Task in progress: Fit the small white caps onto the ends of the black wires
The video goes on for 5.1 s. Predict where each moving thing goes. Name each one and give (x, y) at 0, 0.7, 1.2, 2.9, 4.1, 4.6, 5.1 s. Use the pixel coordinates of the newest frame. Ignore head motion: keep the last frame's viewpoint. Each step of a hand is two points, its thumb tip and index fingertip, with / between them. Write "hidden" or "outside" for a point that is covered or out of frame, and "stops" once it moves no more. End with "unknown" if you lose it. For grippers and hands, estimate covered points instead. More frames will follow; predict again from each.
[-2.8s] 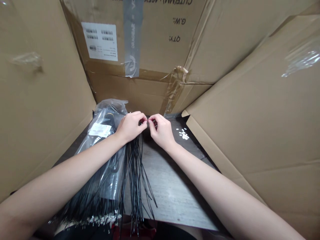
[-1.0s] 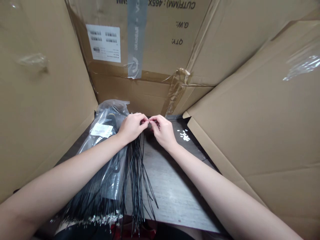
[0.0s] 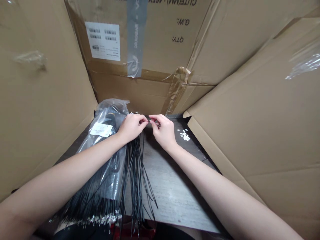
small white cap: (150, 121) (151, 121) (155, 119) (150, 127) stops
black wire with metal terminal: hidden hidden hidden hidden (65, 196) (59, 212) (63, 216)
left hand: (146, 122)/(148, 125) (147, 124)/(148, 126) (145, 116)/(145, 123) unknown
right hand: (153, 121)/(148, 120) (152, 121)/(148, 121) (156, 119)/(155, 120) (153, 127)/(152, 128) stops

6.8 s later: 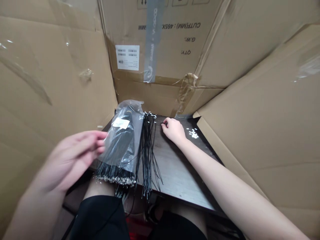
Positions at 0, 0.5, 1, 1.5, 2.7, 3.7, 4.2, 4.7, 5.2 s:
small white cap: (161, 124) (160, 116) stops
black wire with metal terminal: (106, 145) (135, 138) (139, 141) (137, 145) (140, 147) (143, 147) (144, 148) (144, 150) (149, 153)
left hand: (113, 140)/(115, 136) (159, 122)/(155, 119) (161, 122)/(160, 119) (159, 122)/(159, 119) (158, 123)/(159, 120) (161, 124)/(159, 122) (161, 117)/(161, 118) stops
right hand: (164, 124)/(163, 125) (163, 116)/(159, 119) (162, 117)/(161, 119) (161, 116)/(161, 118) (160, 118)/(162, 120) (162, 116)/(162, 118) (158, 118)/(159, 122) stops

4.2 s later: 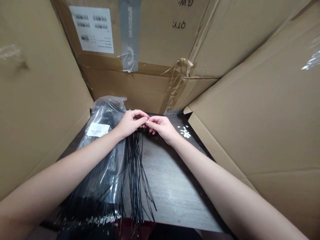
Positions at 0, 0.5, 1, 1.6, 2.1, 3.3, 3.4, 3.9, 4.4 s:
black wire with metal terminal: (129, 163) (130, 167) (136, 170) (134, 169) (133, 166) (133, 162) stops

